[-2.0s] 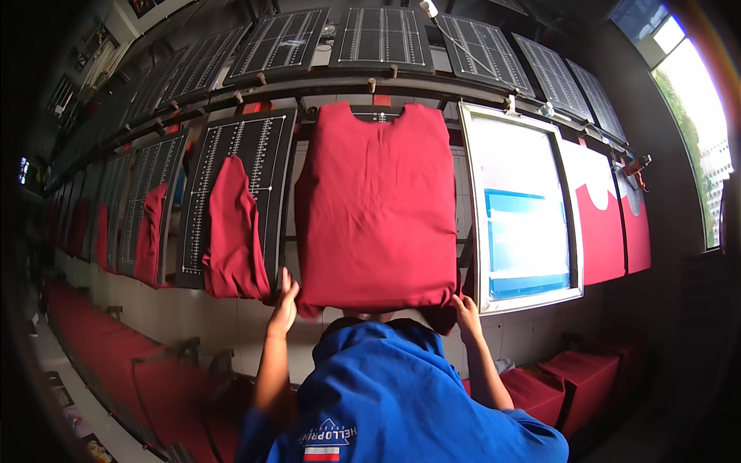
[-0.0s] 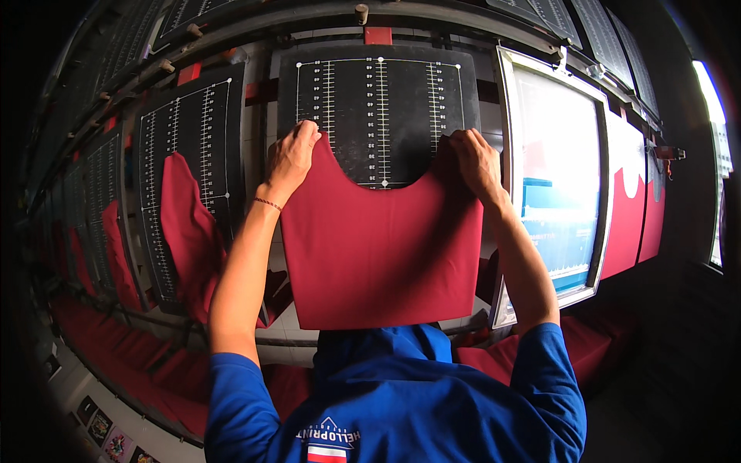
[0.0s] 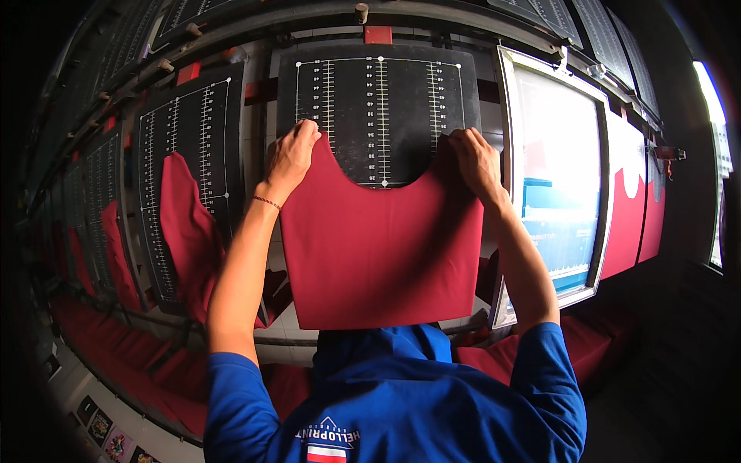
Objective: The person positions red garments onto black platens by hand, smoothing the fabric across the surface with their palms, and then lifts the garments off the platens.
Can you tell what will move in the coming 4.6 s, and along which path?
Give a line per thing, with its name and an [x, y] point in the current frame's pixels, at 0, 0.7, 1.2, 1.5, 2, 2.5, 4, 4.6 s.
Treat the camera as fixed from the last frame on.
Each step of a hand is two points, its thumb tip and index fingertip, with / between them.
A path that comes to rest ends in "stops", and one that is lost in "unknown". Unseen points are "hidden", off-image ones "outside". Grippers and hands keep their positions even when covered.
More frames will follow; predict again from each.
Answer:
red sleeveless garment: [191, 237] [191, 237] [191, 237] [191, 237] [191, 237] [191, 237] [213, 261] [180, 313]
left hand: [317, 130]/[311, 133] [287, 169]/[274, 154] [278, 253]/[285, 246] [282, 249]/[298, 255] [288, 319]/[286, 319] [401, 269]/[385, 235] [230, 313]/[238, 309] [149, 346]/[159, 328]
right hand: [454, 141]/[455, 138] [485, 135]/[500, 129] [427, 247]/[431, 228] [408, 225]/[418, 188] [288, 197]/[283, 151] [425, 155]/[431, 112] [197, 315]/[204, 311] [271, 372]/[266, 346]

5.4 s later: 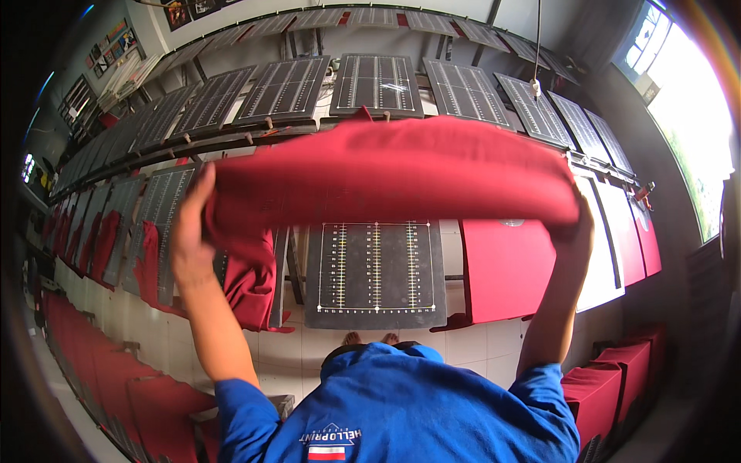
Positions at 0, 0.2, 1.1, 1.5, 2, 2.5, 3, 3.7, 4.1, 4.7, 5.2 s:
red sleeveless garment: [388, 174] [381, 233] [380, 282] [374, 286] [373, 283] [373, 271] [373, 267] [374, 278] [371, 274] [371, 270] [375, 268]
left hand: [211, 169]/[229, 160] [240, 259]/[251, 252] [298, 330]/[304, 331] [313, 333]/[306, 336] [344, 207]/[343, 206] [337, 199]/[332, 199] [338, 205]/[332, 197] [291, 296]/[304, 304] [297, 291]/[310, 297] [302, 303]/[317, 297] [292, 339]/[287, 335]
right hand: [569, 188]/[551, 176] [522, 238]/[509, 238] [464, 340]/[465, 344] [452, 305]/[456, 295] [420, 215]/[422, 213] [417, 203]/[420, 202] [415, 209]/[419, 200] [450, 301]/[438, 303] [420, 288]/[427, 272] [350, 323]/[331, 299] [366, 335]/[343, 312]

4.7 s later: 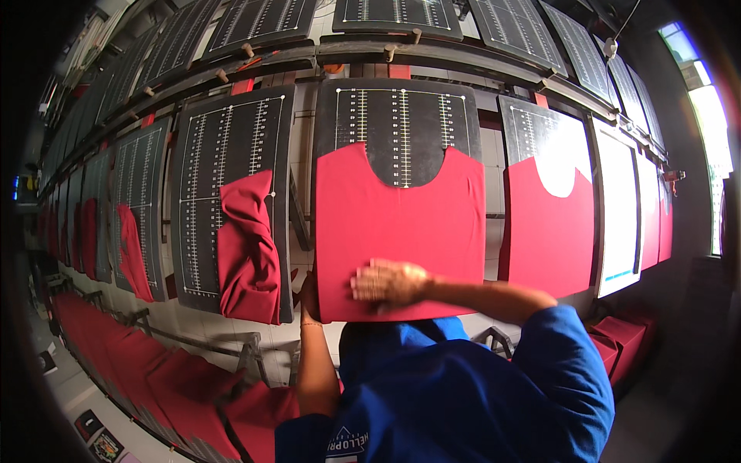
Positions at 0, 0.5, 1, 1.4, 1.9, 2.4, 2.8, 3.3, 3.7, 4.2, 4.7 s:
red sleeveless garment: [249, 249] [249, 249] [249, 249] [249, 249] [262, 245] [205, 247] [223, 246] [202, 242] [124, 277] [113, 126] [201, 251]
left hand: [312, 270]/[329, 260] [306, 320]/[299, 312] [423, 218]/[408, 187] [428, 243]/[421, 211] [236, 289]/[233, 287] [141, 212]/[167, 200] [187, 303]/[190, 307] [184, 310]/[188, 286] [153, 289]/[156, 280] unknown
right hand: [373, 307]/[350, 280] [391, 319]/[365, 296] [437, 259]/[442, 222] [369, 312]/[375, 281] [292, 280]/[298, 280] [302, 261]/[288, 225] [261, 266]/[278, 264] [185, 302]/[198, 300] [75, 342]/[73, 326] unknown

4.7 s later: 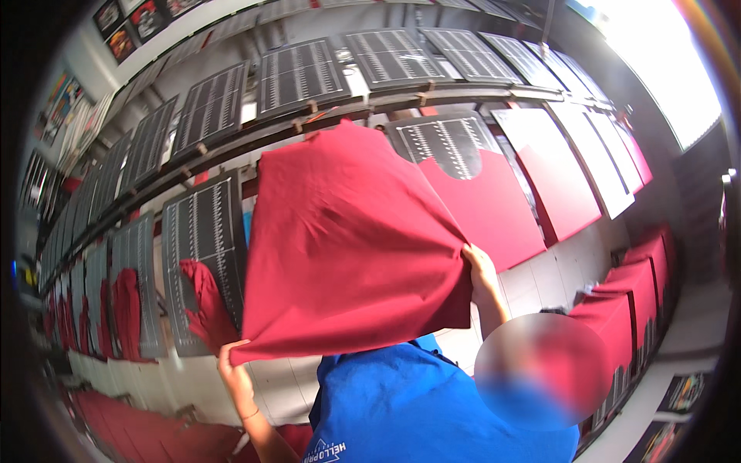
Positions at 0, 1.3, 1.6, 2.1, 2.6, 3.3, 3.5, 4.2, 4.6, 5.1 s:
red sleeveless garment: [347, 249] [354, 277] [356, 287] [340, 267] [337, 263] [344, 274] [344, 274] [341, 272] [343, 267] [357, 279]
left hand: [238, 352]/[244, 346] [293, 363]/[297, 367] [293, 364]/[295, 370] [286, 211]/[284, 207] [281, 205]/[276, 207] [273, 311]/[291, 312] [270, 309]/[286, 307] [260, 244]/[272, 243] [263, 239]/[274, 242] [277, 343]/[289, 340]
right hand: [468, 246]/[461, 244] [454, 332]/[452, 336] [449, 343]/[450, 346] [366, 190]/[366, 181] [363, 182]/[365, 180] [421, 254]/[426, 246] [428, 271]/[433, 263] [356, 251]/[352, 222] [325, 328]/[311, 299] [280, 276]/[266, 254]

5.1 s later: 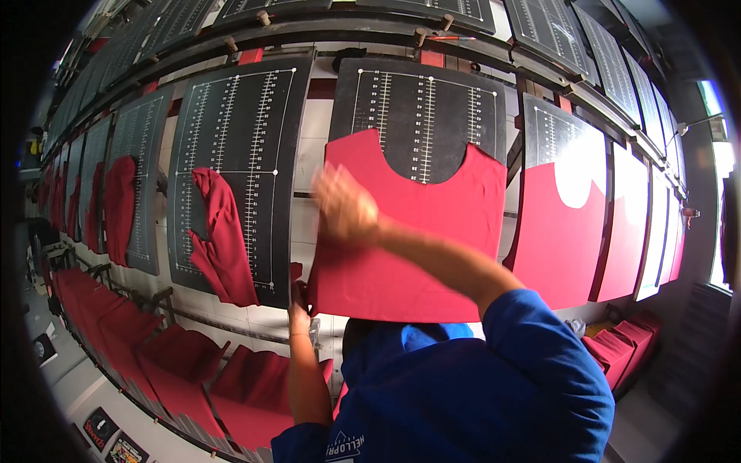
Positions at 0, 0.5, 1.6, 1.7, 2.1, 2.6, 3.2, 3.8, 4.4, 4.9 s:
red sleeveless garment: [221, 240] [221, 240] [221, 240] [221, 240] [219, 242] [218, 216] [190, 196] [167, 200] [42, 264] hidden
left hand: [291, 281]/[304, 278] [405, 306]/[397, 279] [227, 287]/[227, 273] [200, 267]/[195, 256] [203, 246]/[206, 250] [193, 211]/[205, 213] [159, 219]/[176, 206] [184, 263]/[180, 251] unknown
right hand: [325, 218]/[316, 185] [461, 174]/[465, 136] [366, 186]/[401, 171] [361, 223]/[395, 211] [266, 284]/[275, 284] [278, 244]/[287, 241] [238, 281]/[252, 265] [191, 272]/[196, 252] [159, 326]/[134, 301] unknown

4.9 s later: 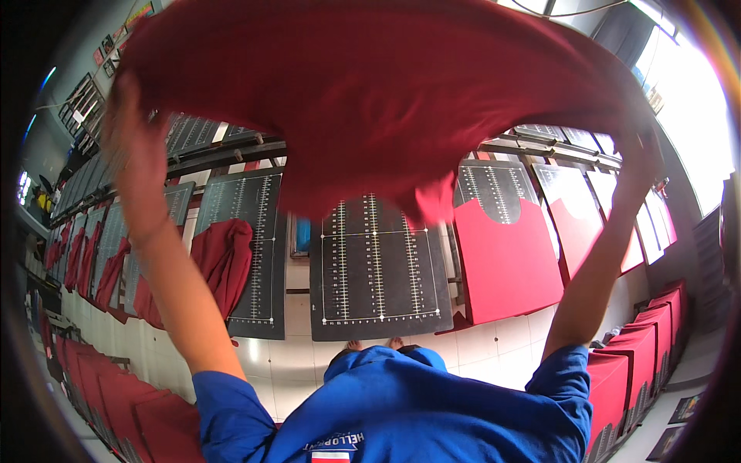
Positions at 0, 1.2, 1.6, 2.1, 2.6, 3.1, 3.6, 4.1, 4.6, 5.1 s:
red sleeveless garment: [370, 98] [372, 266] [381, 297] [371, 277] [371, 278] [373, 279] [374, 288] [375, 289] [376, 284] [376, 281]
left hand: [121, 77]/[134, 62] [295, 336]/[305, 336] [301, 368]/[304, 376] [319, 267]/[317, 256] [329, 208]/[324, 211] [330, 206]/[323, 208] [301, 241]/[298, 240] [296, 302]/[308, 303] [301, 298]/[318, 301] [297, 361]/[292, 357]
right hand: [627, 126]/[627, 117] [458, 330]/[454, 329] [462, 368]/[463, 370] [428, 264]/[428, 255] [408, 209]/[410, 208] [406, 205]/[408, 204] [457, 212]/[462, 212] [397, 302]/[396, 279] [351, 361]/[331, 337] [325, 336]/[308, 313]

